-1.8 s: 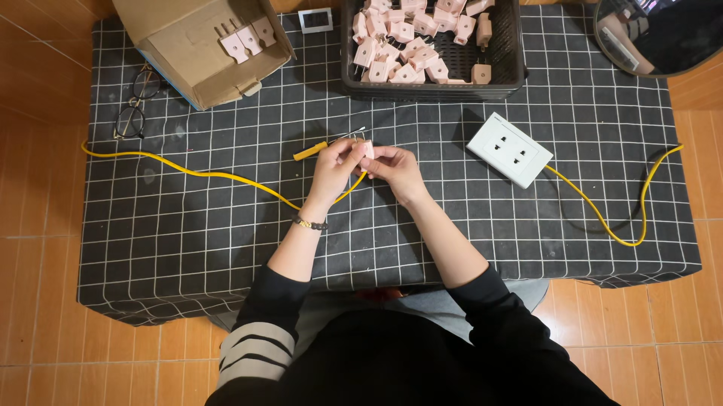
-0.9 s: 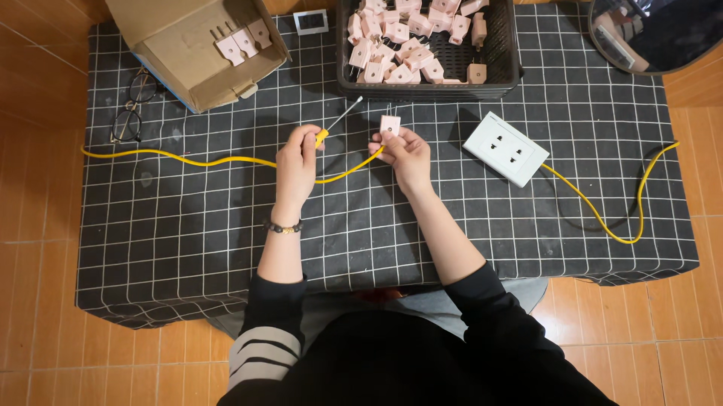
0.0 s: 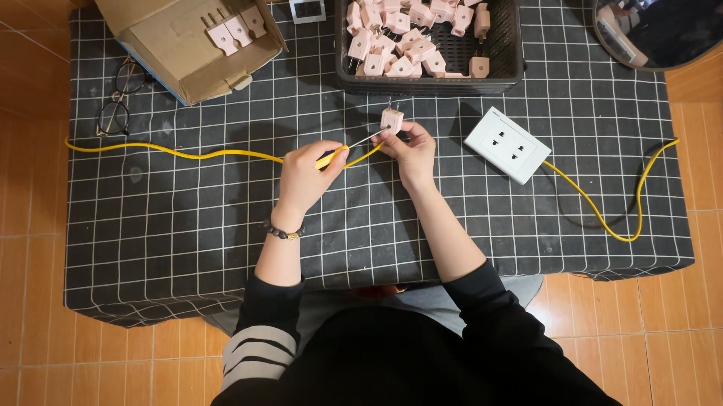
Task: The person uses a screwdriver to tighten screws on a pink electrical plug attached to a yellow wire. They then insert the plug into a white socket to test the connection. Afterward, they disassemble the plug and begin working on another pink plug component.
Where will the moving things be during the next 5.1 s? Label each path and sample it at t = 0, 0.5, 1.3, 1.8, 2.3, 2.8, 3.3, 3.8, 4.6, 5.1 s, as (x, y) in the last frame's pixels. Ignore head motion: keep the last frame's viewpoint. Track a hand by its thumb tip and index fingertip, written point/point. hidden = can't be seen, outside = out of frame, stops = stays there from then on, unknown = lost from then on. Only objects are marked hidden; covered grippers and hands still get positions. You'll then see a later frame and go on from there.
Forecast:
yellow-handled screwdriver: (345, 150) (346, 148) (344, 145) (344, 146) (345, 144) (344, 144) (345, 146) (344, 145) (344, 144) (326, 129)
left hand: (347, 152)/(342, 149) (349, 149)/(343, 135) (342, 148)/(342, 144) (334, 140)/(332, 133) (342, 147)/(341, 132) (344, 144)/(340, 129) (335, 139)/(330, 126) (338, 142)/(334, 125) (334, 140)/(329, 122) (319, 134)/(317, 120)

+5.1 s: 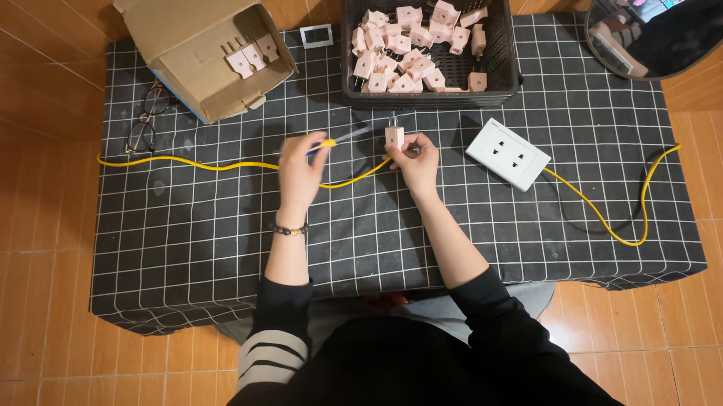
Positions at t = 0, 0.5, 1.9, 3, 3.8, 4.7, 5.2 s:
pink plug with yellow wire: (394, 138) (403, 136) (364, 156) (381, 158) stops
yellow-handled screwdriver: (333, 142) (315, 146) stops
white socket with yellow cable: (508, 155) (508, 155) (456, 164) (398, 159) stops
left hand: (327, 147)/(325, 134) (394, 194)/(400, 186) (367, 166)/(365, 146) (384, 180)/(381, 133) (387, 182)/(377, 133) (388, 178)/(371, 128) (388, 179)/(369, 129)
right hand: (386, 144)/(396, 146) (411, 134)/(404, 114) (442, 189)/(452, 145) (394, 189)/(404, 126) (394, 191)/(399, 132) (393, 188)/(410, 117) (393, 188)/(409, 118)

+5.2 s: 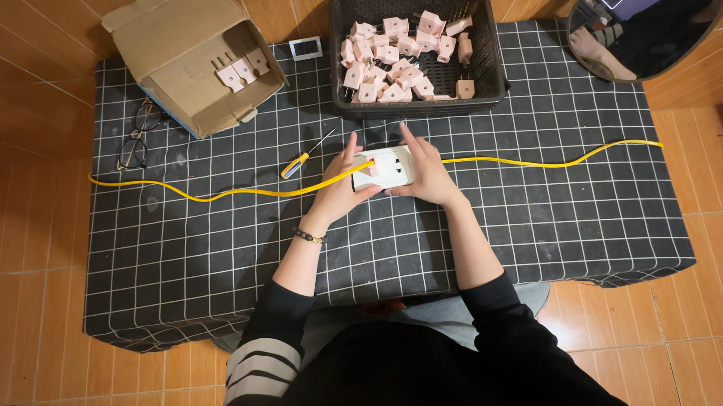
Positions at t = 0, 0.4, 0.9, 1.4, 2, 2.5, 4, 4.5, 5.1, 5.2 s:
right hand: (385, 195)/(397, 126) (385, 195)/(396, 126) (386, 194)/(395, 129) (386, 196)/(393, 131) (386, 198)/(389, 137) (386, 197)/(388, 139) (386, 197)/(386, 144) (387, 194)/(395, 130) stops

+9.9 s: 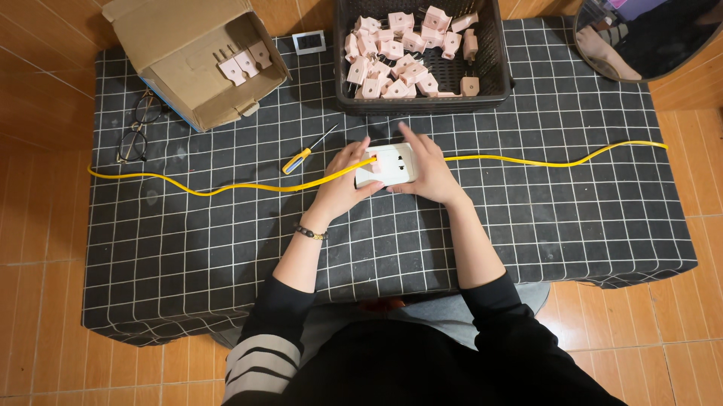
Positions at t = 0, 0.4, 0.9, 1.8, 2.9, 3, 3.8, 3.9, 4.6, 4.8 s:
right hand: (388, 192)/(399, 126) (389, 195)/(391, 141) (388, 194)/(395, 130) (389, 194)/(392, 140) (388, 194)/(392, 141) (389, 193)/(395, 131) (388, 194)/(390, 140) (388, 194)/(391, 140) (388, 193)/(396, 130) (388, 193)/(391, 140)

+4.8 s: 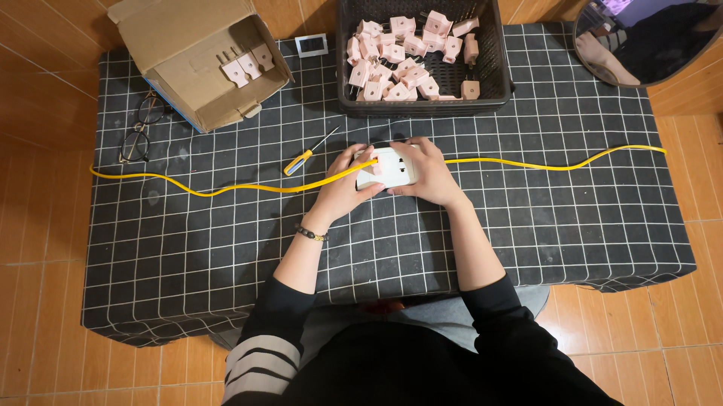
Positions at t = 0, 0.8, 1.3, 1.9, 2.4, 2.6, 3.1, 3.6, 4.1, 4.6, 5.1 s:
pink plug with yellow wire: (376, 165) (376, 165) (376, 165) (376, 165) (363, 175) (379, 174) (386, 173) (391, 161) stops
white socket with yellow cable: (393, 166) (393, 166) (392, 165) (393, 166) (376, 177) (373, 176) (372, 176) (379, 164) stops
left hand: (382, 186)/(371, 144) (382, 184)/(367, 139) (382, 184)/(366, 138) (382, 187)/(371, 144) (374, 175)/(372, 160) (388, 180)/(387, 165) (393, 178)/(389, 161) (383, 183)/(374, 140) (383, 184)/(369, 137) stops
right hand: (389, 195)/(392, 142) (389, 196)/(395, 138) (389, 194)/(398, 133) (390, 196)/(392, 141) (376, 203)/(381, 138) (375, 204)/(383, 137) (376, 202)/(381, 138) (383, 191)/(389, 141) stops

